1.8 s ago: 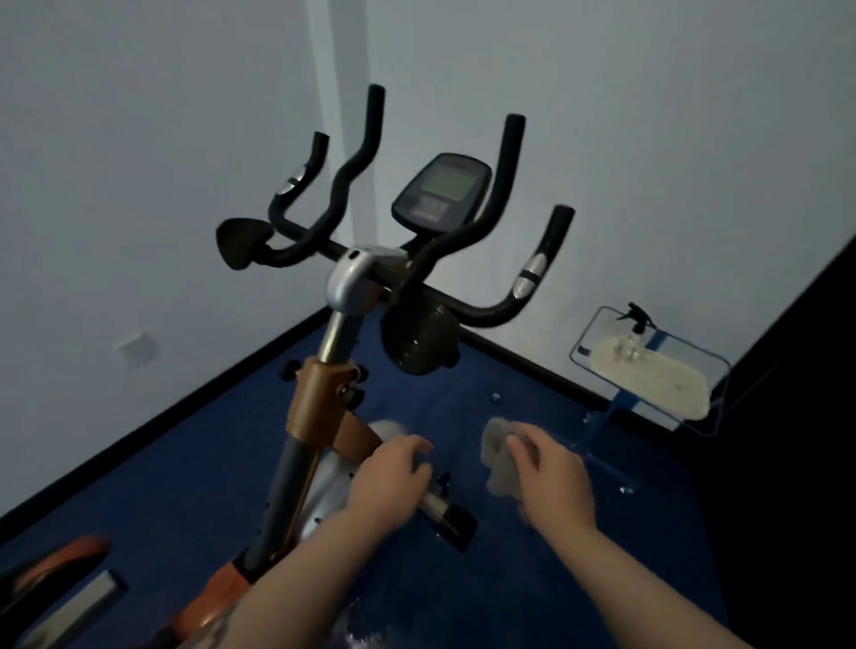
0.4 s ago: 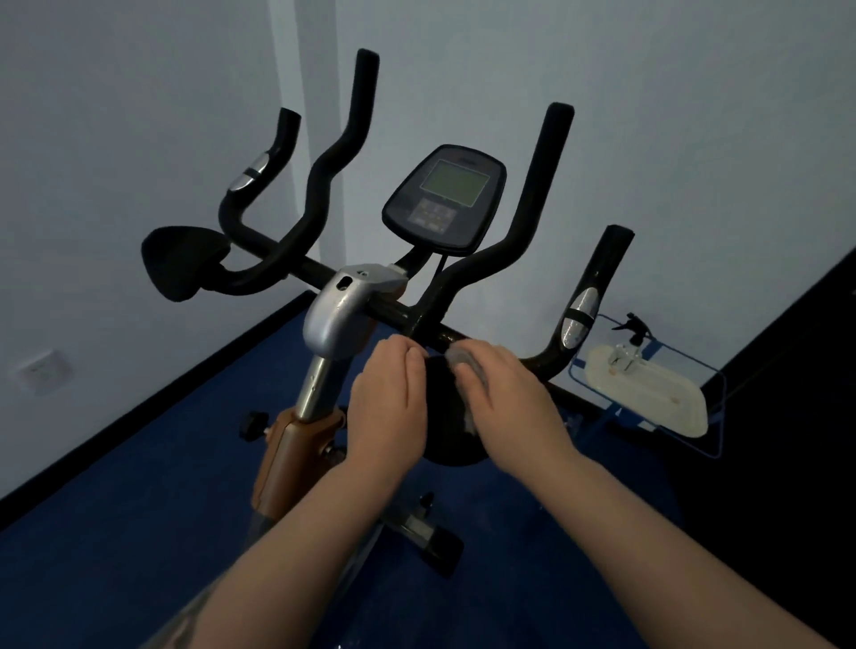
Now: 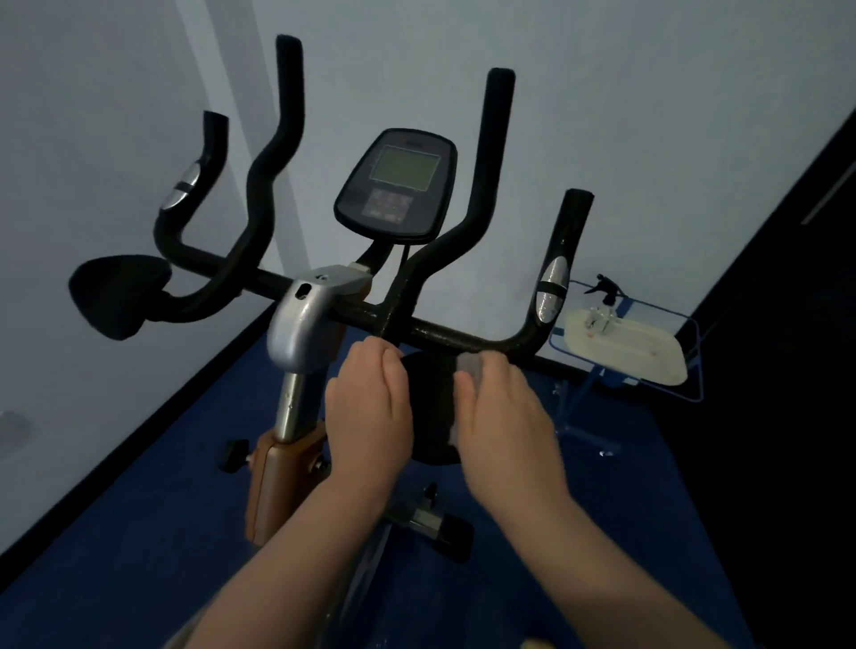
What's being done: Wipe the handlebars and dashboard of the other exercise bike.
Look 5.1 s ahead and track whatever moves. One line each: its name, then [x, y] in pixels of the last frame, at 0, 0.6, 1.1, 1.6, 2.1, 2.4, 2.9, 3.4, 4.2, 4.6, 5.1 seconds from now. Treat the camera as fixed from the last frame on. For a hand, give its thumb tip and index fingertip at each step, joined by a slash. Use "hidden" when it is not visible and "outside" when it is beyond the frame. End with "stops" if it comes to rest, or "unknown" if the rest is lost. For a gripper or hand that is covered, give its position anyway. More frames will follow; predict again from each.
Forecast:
gray cleaning rag: [467, 369] [459, 386] [402, 403] [427, 397] [442, 390] [526, 334] [441, 348] [427, 334] [512, 300] [553, 222] [555, 210]
left hand: [385, 348]/[402, 369] [387, 349]/[407, 370] [373, 385]/[390, 395] [386, 401]/[386, 402] [404, 365]/[413, 350] [423, 350]/[435, 327] [418, 342]/[414, 333] [421, 341]/[421, 339] [470, 290]/[484, 278] [478, 282]/[499, 268] [520, 277]/[526, 296]
right hand: [457, 372]/[462, 375] [452, 364]/[466, 352] [379, 337]/[388, 356] [382, 358]/[378, 367] [446, 355]/[457, 361] [540, 285]/[524, 303] [441, 338]/[443, 331] [427, 344]/[430, 323] [524, 313]/[513, 310] [536, 258]/[530, 267] [544, 248]/[541, 247]

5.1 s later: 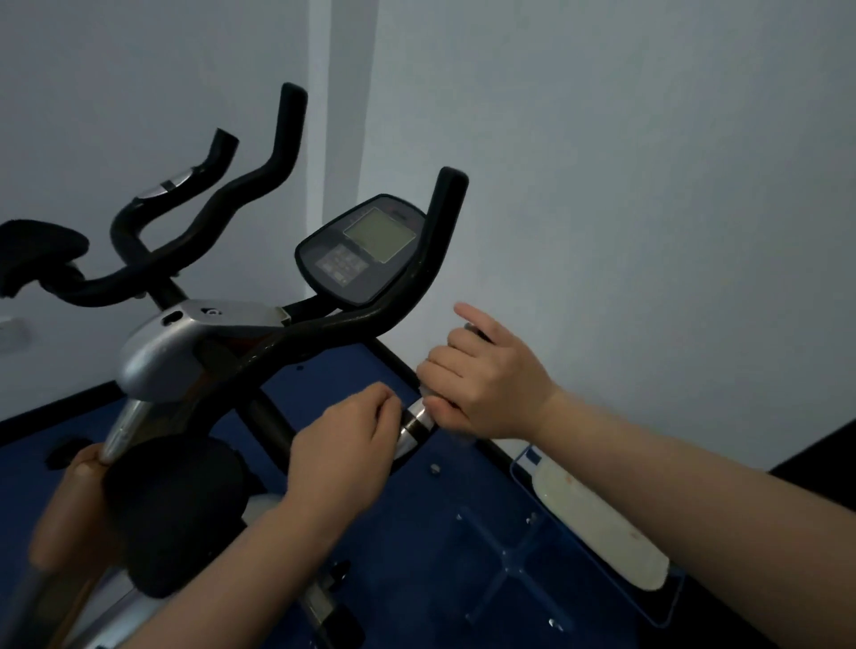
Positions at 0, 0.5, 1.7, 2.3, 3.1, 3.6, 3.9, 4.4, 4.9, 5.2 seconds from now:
gray cleaning rag: [459, 335] [462, 323] [461, 348] [416, 401] [306, 467] [285, 405] [270, 359] [235, 354] [239, 346] [296, 310]
left hand: [391, 394]/[395, 418] [391, 396]/[385, 431] [386, 398]/[384, 435] [347, 383]/[345, 385] [183, 425]/[199, 408] [187, 422]/[202, 404] [146, 380]/[176, 369] [152, 386]/[169, 374] [192, 378]/[200, 360] [238, 335]/[259, 322]
right hand: [427, 373]/[439, 369] [503, 282]/[476, 318] [514, 325]/[479, 321] [437, 383]/[436, 347] [281, 493]/[330, 461] [255, 423]/[281, 401] [255, 317]/[282, 307] [255, 356]/[225, 349] [255, 368]/[233, 350] [303, 329]/[292, 304]

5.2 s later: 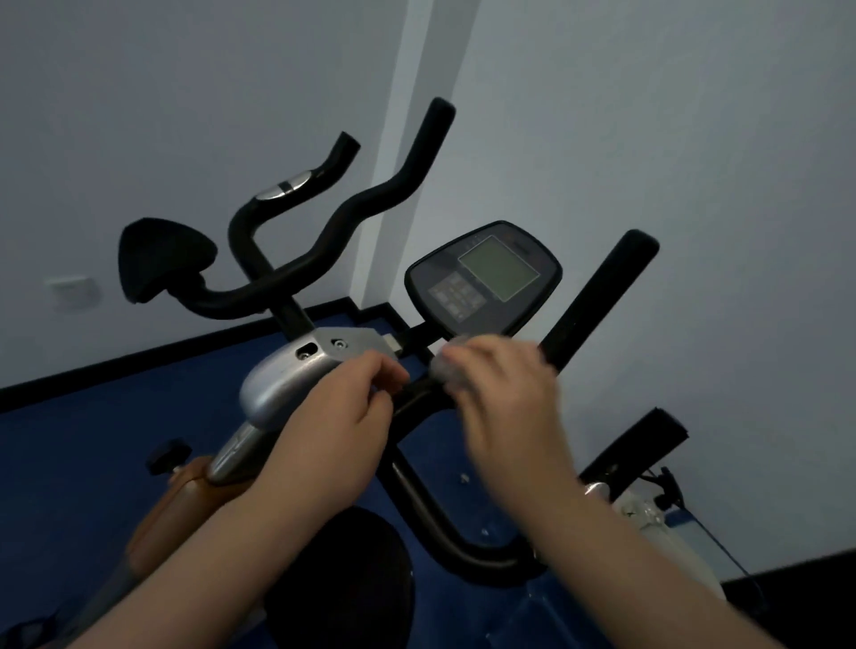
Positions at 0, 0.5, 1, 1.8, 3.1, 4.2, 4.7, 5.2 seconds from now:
gray cleaning rag: [447, 367] [508, 369] [576, 313] [533, 365] [692, 230] [596, 314] [453, 370] [347, 426]
left hand: [387, 389]/[413, 379] [438, 368]/[468, 366] [513, 350]/[522, 363] [473, 318]/[496, 367] [516, 320]/[526, 361] [490, 316]/[501, 366] [420, 376]/[442, 376] [306, 431]/[339, 427]
right hand: [453, 389]/[443, 360] [521, 395]/[504, 357] [571, 332]/[564, 312] [504, 380]/[499, 354] [685, 203]/[685, 199] [609, 313]/[619, 298] [460, 398]/[452, 358] [371, 425]/[350, 394]

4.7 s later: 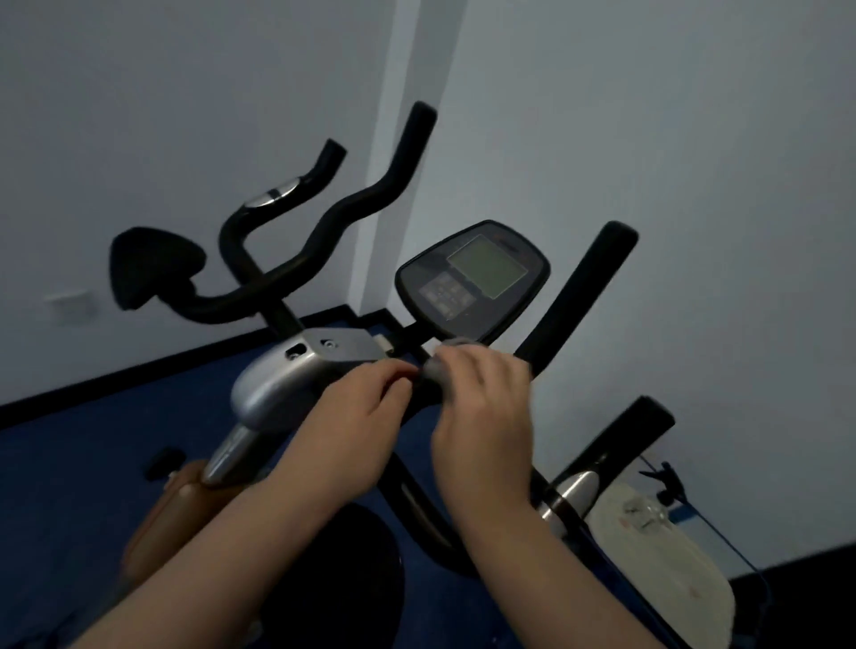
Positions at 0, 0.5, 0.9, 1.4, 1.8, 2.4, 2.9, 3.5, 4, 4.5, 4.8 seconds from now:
gray cleaning rag: [440, 365] [335, 423] [325, 464] [370, 366] [334, 391] [394, 349] [410, 468] [427, 390] [257, 369] [299, 339] [320, 324]
left hand: [407, 372]/[429, 372] [295, 429]/[327, 425] [272, 442]/[292, 429] [318, 449]/[319, 443] [329, 460]/[326, 446] [327, 461]/[327, 452] [332, 465]/[334, 449] [290, 451]/[305, 445] [190, 364]/[234, 353] [240, 367]/[274, 361] [257, 335]/[290, 329]
right hand: [449, 394]/[438, 354] [359, 421]/[338, 392] [325, 469]/[289, 437] [363, 378]/[342, 348] [316, 419]/[318, 402] [377, 345]/[381, 329] [387, 474]/[398, 460] [407, 401]/[400, 366] [272, 377]/[245, 356] [251, 386]/[224, 349] [330, 316]/[326, 327]

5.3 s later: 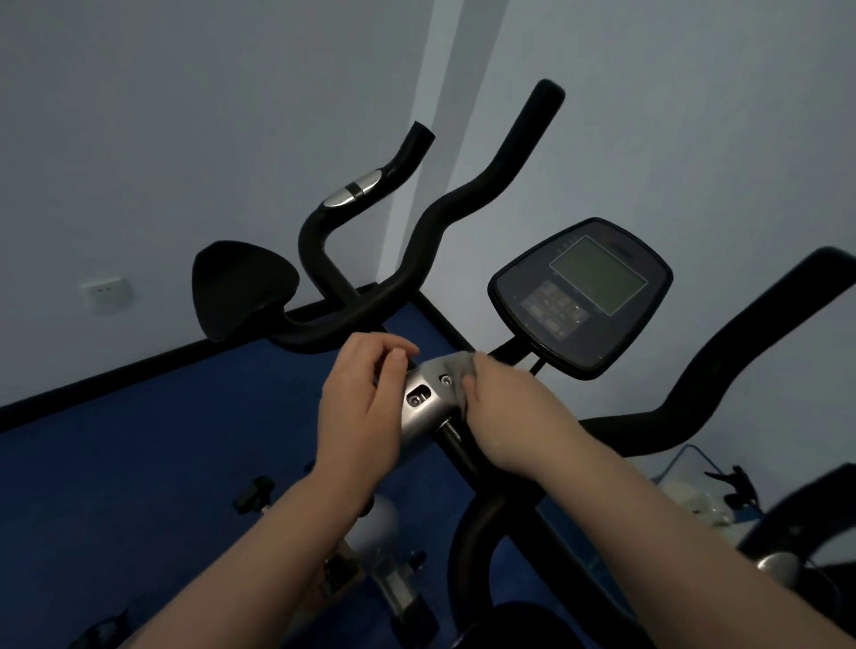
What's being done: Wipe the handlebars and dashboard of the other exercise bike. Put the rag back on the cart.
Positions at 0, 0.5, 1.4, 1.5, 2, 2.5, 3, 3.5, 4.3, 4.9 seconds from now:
gray cleaning rag: [463, 375] [424, 370] [439, 378] [449, 378] [568, 281] [514, 257] [511, 287] [616, 269] [598, 329] outside
left hand: [395, 351]/[418, 354] [332, 393]/[361, 397] [420, 363]/[432, 361] [438, 345]/[448, 341] [501, 371]/[501, 371] [502, 363]/[496, 371] [499, 374]/[496, 364] [500, 371]/[495, 366] [487, 369]/[500, 362] outside
right hand: [463, 387]/[469, 378] [436, 361]/[410, 345] [441, 374]/[430, 370] [442, 372]/[431, 367] [577, 269]/[583, 241] [510, 268]/[528, 221] [502, 294]/[533, 244] [602, 263]/[656, 240] [602, 345]/[599, 310] outside

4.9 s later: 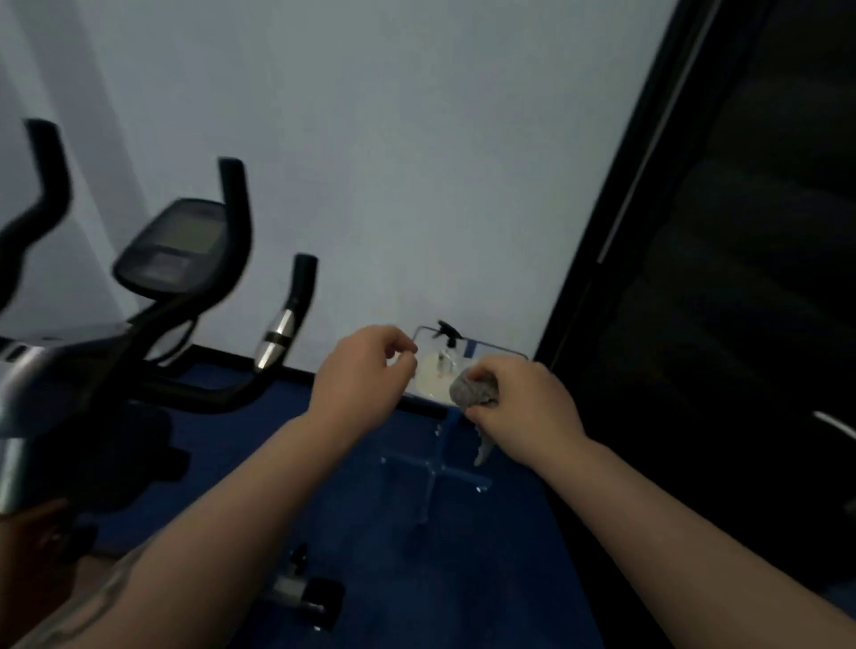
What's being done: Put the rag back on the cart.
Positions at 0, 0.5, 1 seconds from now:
gray cleaning rag: [473, 393] [498, 462] [500, 404]
left hand: [408, 353]/[418, 351] [449, 454]/[450, 454] [463, 392]/[463, 395]
right hand: [471, 407]/[463, 375] [507, 470]/[498, 457] [505, 407]/[501, 400]

